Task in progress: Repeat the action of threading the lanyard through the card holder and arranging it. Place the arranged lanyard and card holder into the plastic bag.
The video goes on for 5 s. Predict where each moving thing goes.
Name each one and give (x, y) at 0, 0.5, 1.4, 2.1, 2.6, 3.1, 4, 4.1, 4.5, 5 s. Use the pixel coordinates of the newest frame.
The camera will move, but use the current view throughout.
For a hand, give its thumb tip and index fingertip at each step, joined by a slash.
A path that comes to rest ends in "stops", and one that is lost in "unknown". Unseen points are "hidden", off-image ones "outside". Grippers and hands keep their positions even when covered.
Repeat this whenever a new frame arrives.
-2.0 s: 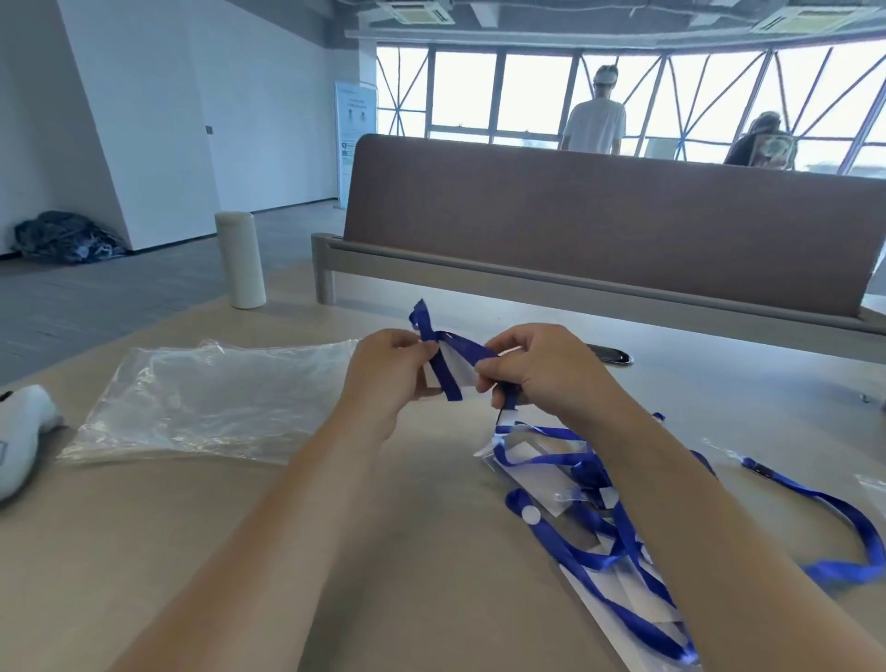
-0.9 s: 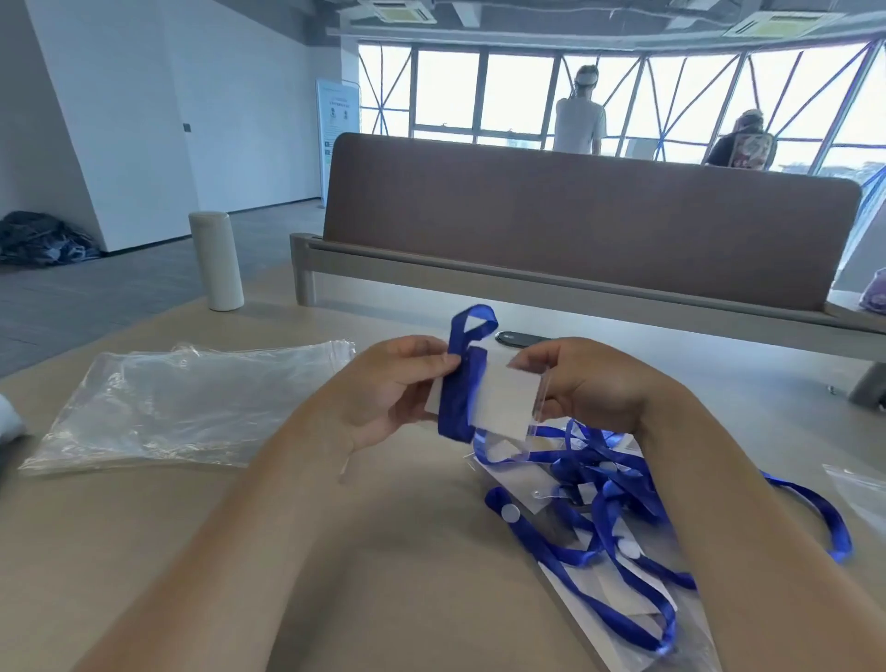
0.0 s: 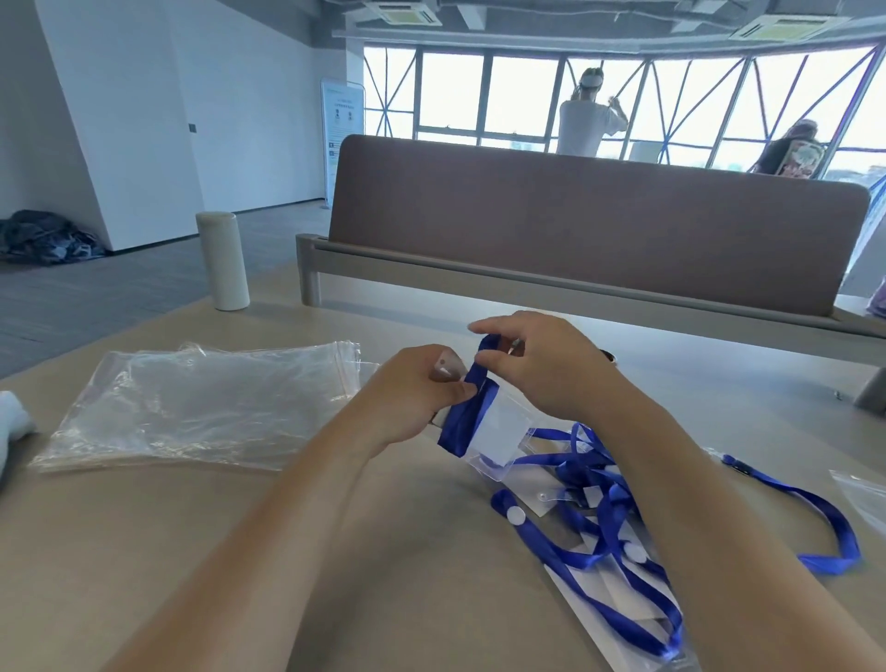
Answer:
card holder wrapped in blue lanyard: (480, 416) (490, 402) (486, 390) (483, 399) (479, 401) (419, 407) (417, 414) (420, 414) (453, 394) (458, 405)
clear zip bag: (205, 406) (205, 406) (205, 406) (205, 406) (205, 406) (183, 413) (211, 418) (213, 419) (256, 409) (274, 406)
left hand: (473, 376)/(468, 377) (464, 365)/(469, 363) (470, 354)/(477, 336) (471, 354)/(464, 349) (474, 357)/(462, 362) (350, 378)/(339, 369) (369, 472)/(333, 452) (358, 466)/(329, 462) (376, 416)/(365, 428) (394, 394)/(386, 411)
right hand: (484, 344)/(467, 325) (508, 352)/(504, 367) (497, 337)/(501, 345) (478, 357)/(472, 354) (479, 366)/(482, 362) (413, 378)/(413, 370) (409, 385)/(413, 372) (409, 385)/(414, 373) (446, 366)/(448, 350) (448, 374)/(452, 364)

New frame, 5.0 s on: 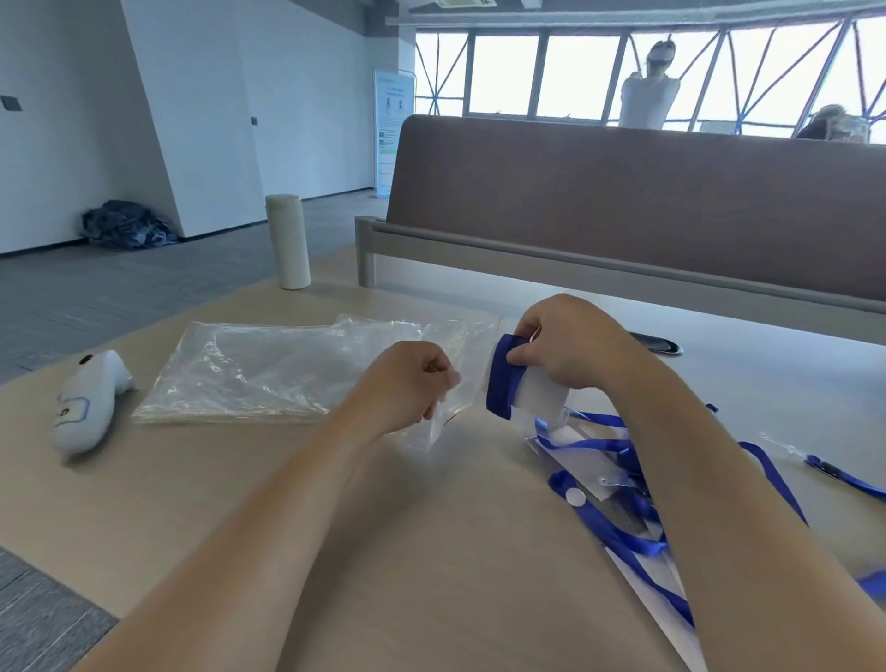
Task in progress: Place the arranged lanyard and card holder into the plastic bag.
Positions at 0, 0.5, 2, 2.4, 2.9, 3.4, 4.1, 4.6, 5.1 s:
card holder wrapped in blue lanyard: (518, 384) (503, 406) (469, 375) (466, 380) (474, 382) (461, 401) (462, 387) (454, 369) (448, 380)
clear zip bag: (346, 371) (331, 376) (329, 379) (331, 376) (339, 372) (346, 362) (403, 364) (437, 346) (437, 363)
left hand: (454, 370)/(445, 386) (448, 352)/(449, 373) (447, 344)/(461, 351) (446, 329)/(467, 333) (451, 322)/(453, 347) (449, 356)/(451, 365) (382, 374)/(390, 388) (372, 299)/(398, 302) (351, 314)/(377, 335)
right hand: (509, 352)/(512, 343) (490, 373)/(499, 355) (485, 349)/(484, 335) (483, 344)/(472, 344) (490, 349)/(502, 315) (495, 357)/(475, 355) (516, 355)/(508, 356) (510, 309)/(509, 303) (526, 314)/(516, 309)

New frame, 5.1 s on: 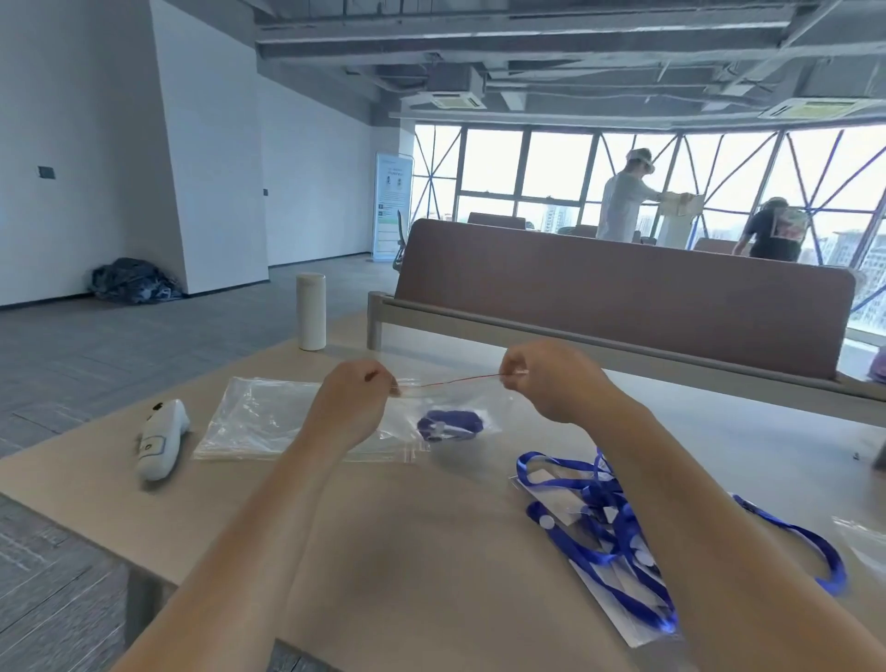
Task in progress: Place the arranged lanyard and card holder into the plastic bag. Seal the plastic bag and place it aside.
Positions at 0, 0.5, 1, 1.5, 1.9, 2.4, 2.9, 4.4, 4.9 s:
card holder wrapped in blue lanyard: (450, 425) (447, 443) (444, 451) (450, 462) (448, 468) (443, 467) (447, 473) (452, 465) (473, 462)
clear zip bag: (446, 410) (443, 422) (444, 428) (447, 440) (440, 451) (436, 446) (452, 459) (449, 432) (503, 369)
left hand: (381, 375)/(400, 391) (392, 393)/(387, 408) (387, 385)/(397, 394) (399, 399)/(400, 404) (399, 404)/(407, 414) (376, 399)/(393, 407) (428, 417)/(427, 421) (378, 396)/(385, 398) (431, 264)/(437, 268)
right hand: (506, 378)/(500, 374) (505, 378)/(504, 391) (474, 396)/(481, 366) (452, 406)/(456, 398) (428, 407)/(428, 410) (447, 407)/(450, 416) (443, 420)/(446, 420) (531, 375)/(522, 381) (611, 261)/(608, 263)

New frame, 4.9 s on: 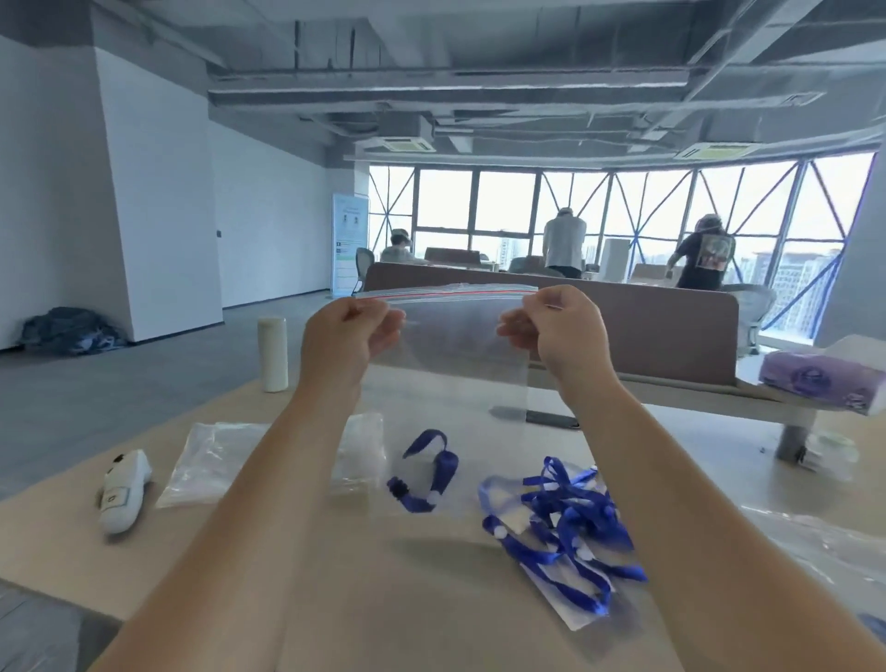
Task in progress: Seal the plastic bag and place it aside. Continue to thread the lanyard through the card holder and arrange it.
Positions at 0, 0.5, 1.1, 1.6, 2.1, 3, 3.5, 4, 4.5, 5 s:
card holder wrapped in blue lanyard: (422, 474) (631, 533) outside outside outside outside stops
clear zip bag: (446, 395) (631, 419) outside outside (863, 636) (867, 589) stops
clear card holder with white card: (512, 506) (512, 506) (512, 506) (512, 506) (512, 506) (512, 506) (512, 506) (512, 506) (512, 506) (489, 501)
left hand: (382, 309)/(388, 313) (547, 297)/(552, 301) outside (798, 460)/(803, 471) (774, 496)/(770, 490) (677, 466)/(682, 476) (543, 463)/(550, 472) (507, 432)/(512, 442) (475, 435)/(481, 447) (481, 441)/(485, 453)
right hand: (529, 300)/(526, 303) (771, 296)/(762, 298) outside outside outside (699, 476)/(694, 483) (561, 491)/(565, 498) (530, 471)/(525, 473) (476, 478)/(479, 467) (472, 511)/(506, 498)

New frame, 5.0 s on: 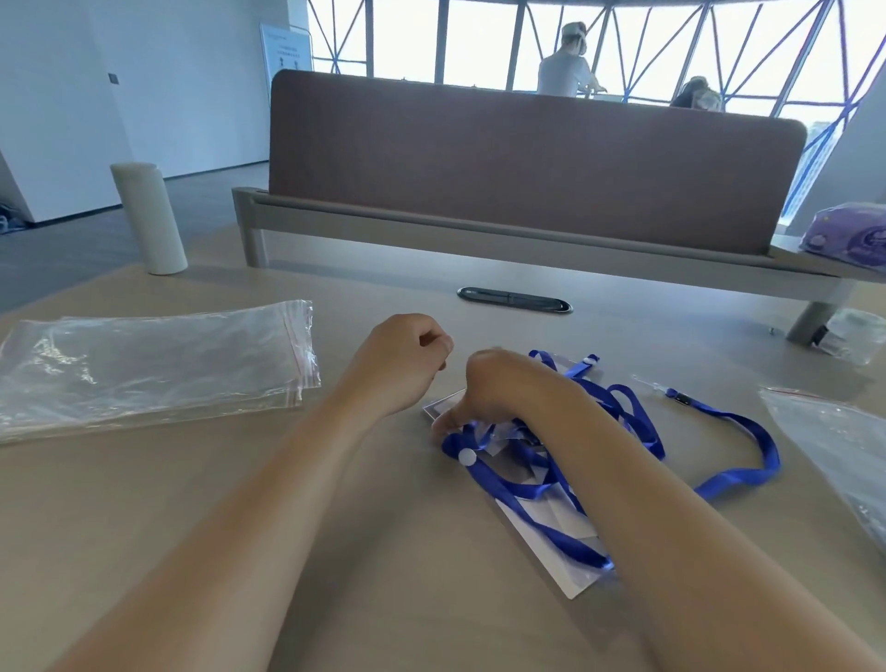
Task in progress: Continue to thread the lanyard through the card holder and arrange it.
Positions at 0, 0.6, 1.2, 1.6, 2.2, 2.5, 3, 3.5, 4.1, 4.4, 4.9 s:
clear card holder with white card: (454, 416) (469, 393) (436, 326) (432, 309) (426, 295) (415, 285) (442, 323) (417, 306) (405, 287) (425, 298) (440, 324)
blue lanyard: hidden (529, 409) (487, 344) (490, 325) (477, 348) (480, 345) (483, 387) (474, 383) (505, 330) (470, 318) (466, 316)
tangle of blue lanyards: (540, 457) (540, 457) (549, 407) (548, 398) (553, 407) stops
left hand: (442, 336)/(449, 353) (443, 340)/(436, 344) (406, 300)/(405, 299) (400, 286)/(395, 272) (394, 283)/(385, 258) (390, 276)/(381, 254) (415, 295)/(410, 293) (387, 295)/(375, 273) (374, 284)/(373, 273) (402, 295)/(408, 285) (431, 311)/(451, 305)
right hand: (431, 428)/(477, 409) (457, 335)/(444, 332) (474, 310)/(469, 300) (493, 272)/(479, 281) (532, 328)/(506, 324) (508, 306)/(500, 315) (493, 340)/(511, 332) (505, 364)/(476, 358) (505, 266)/(505, 273) (476, 257)/(471, 263) (477, 255)/(472, 263)

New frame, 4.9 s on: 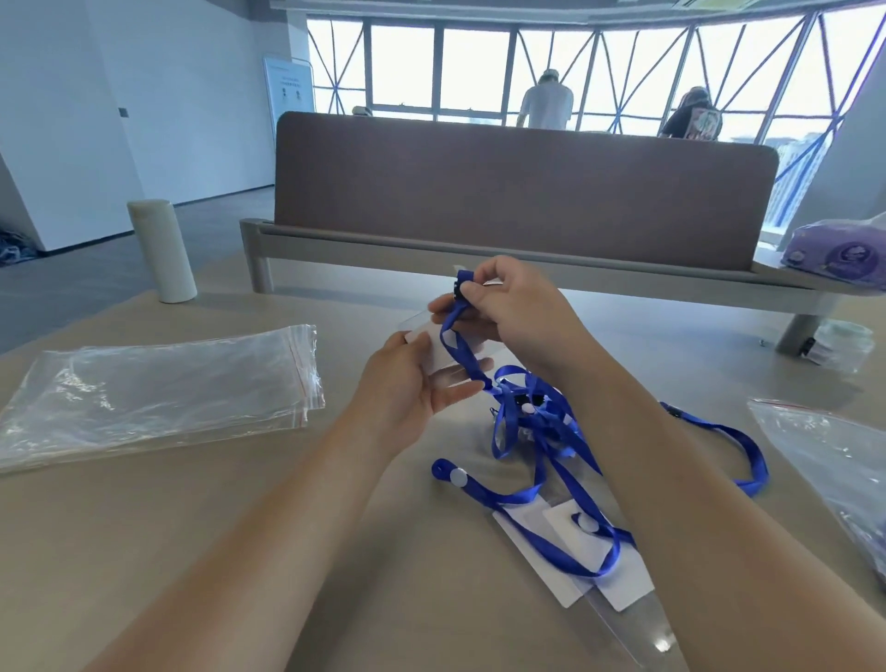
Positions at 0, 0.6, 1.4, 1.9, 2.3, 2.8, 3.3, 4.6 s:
clear card holder with white card: (436, 346) (438, 335) (459, 182) (485, 158) (438, 215) (458, 291) (463, 301) (440, 348)
blue lanyard: (460, 339) (480, 340) (479, 264) (486, 280) (546, 302) (553, 314) (555, 342) (495, 378)
tangle of blue lanyards: (543, 423) (543, 423) (469, 427) (487, 410) (505, 405) (503, 414) (490, 430) (490, 430)
left hand: (428, 335)/(447, 328) (405, 322)/(414, 328) (420, 170)/(421, 169) (435, 162)/(444, 148) (400, 208)/(399, 192) (419, 286)/(434, 276) (429, 294)/(434, 284) (435, 335)/(442, 330)
right hand: (468, 283)/(464, 290) (529, 264)/(525, 265) (526, 277)/(527, 279) (492, 292)/(475, 294) (556, 234)/(554, 241) (538, 238)/(533, 243) (526, 277)/(521, 284) (450, 308)/(457, 309)

